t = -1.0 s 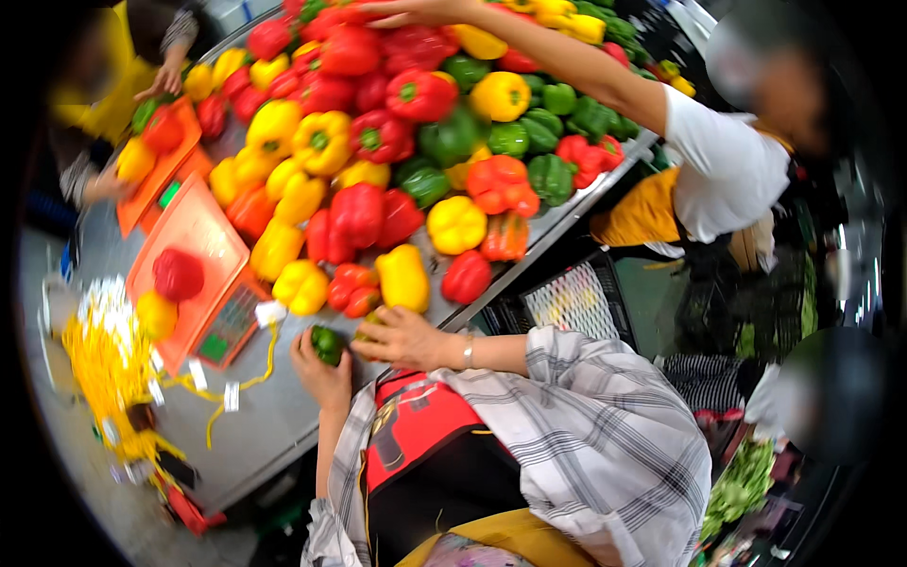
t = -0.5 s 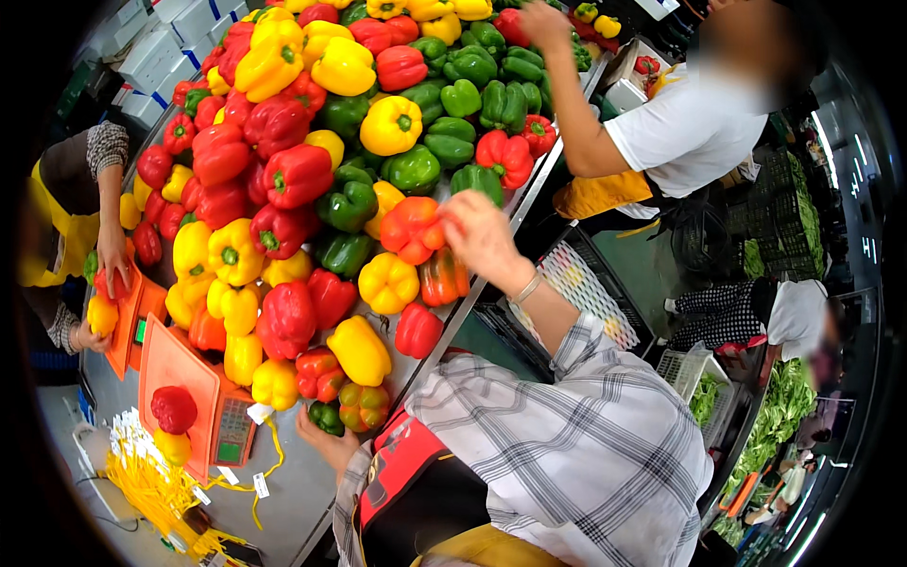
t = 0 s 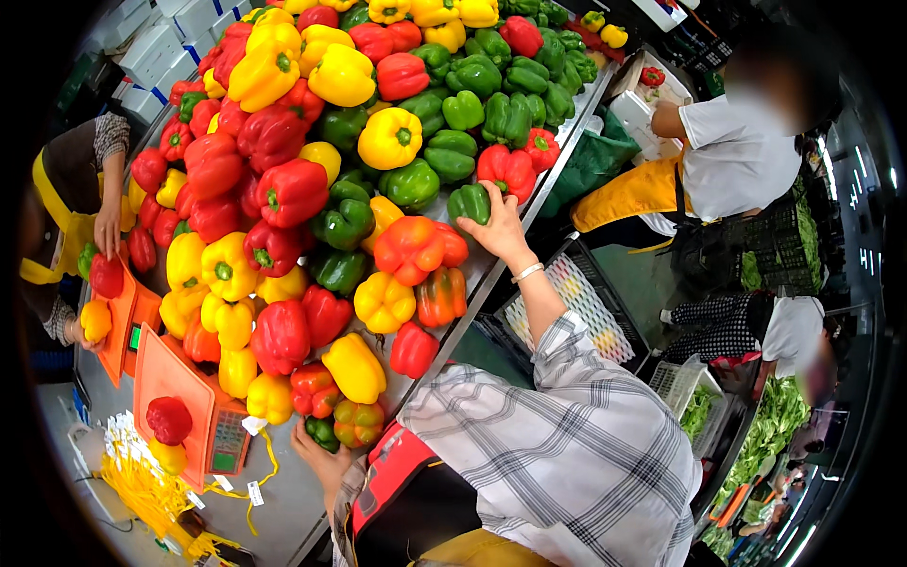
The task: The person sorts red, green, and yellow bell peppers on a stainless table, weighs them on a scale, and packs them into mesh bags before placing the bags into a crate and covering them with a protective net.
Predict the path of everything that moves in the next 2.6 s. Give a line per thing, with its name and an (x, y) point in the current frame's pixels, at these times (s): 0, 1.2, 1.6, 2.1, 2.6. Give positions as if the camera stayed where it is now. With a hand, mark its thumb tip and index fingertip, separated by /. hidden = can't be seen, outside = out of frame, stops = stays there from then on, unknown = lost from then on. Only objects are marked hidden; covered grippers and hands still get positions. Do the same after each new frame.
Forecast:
large green bell pepper: (469, 204) (182, 452) (184, 455) stops
yellow mesh bag with white tag: (264, 479) (252, 503) (264, 474) (271, 527) (275, 522)
small dark green bell pepper: (322, 432) (302, 454) stops
left hand: (340, 439)/(302, 417) (192, 461)/(178, 473) (273, 469)/(281, 465) (225, 559)/(220, 550) (245, 531)/(274, 529)
right hand: (463, 222)/(491, 178) (275, 456)/(263, 455) (289, 472)/(290, 464) (330, 491)/(326, 487) (207, 479)/(166, 448)

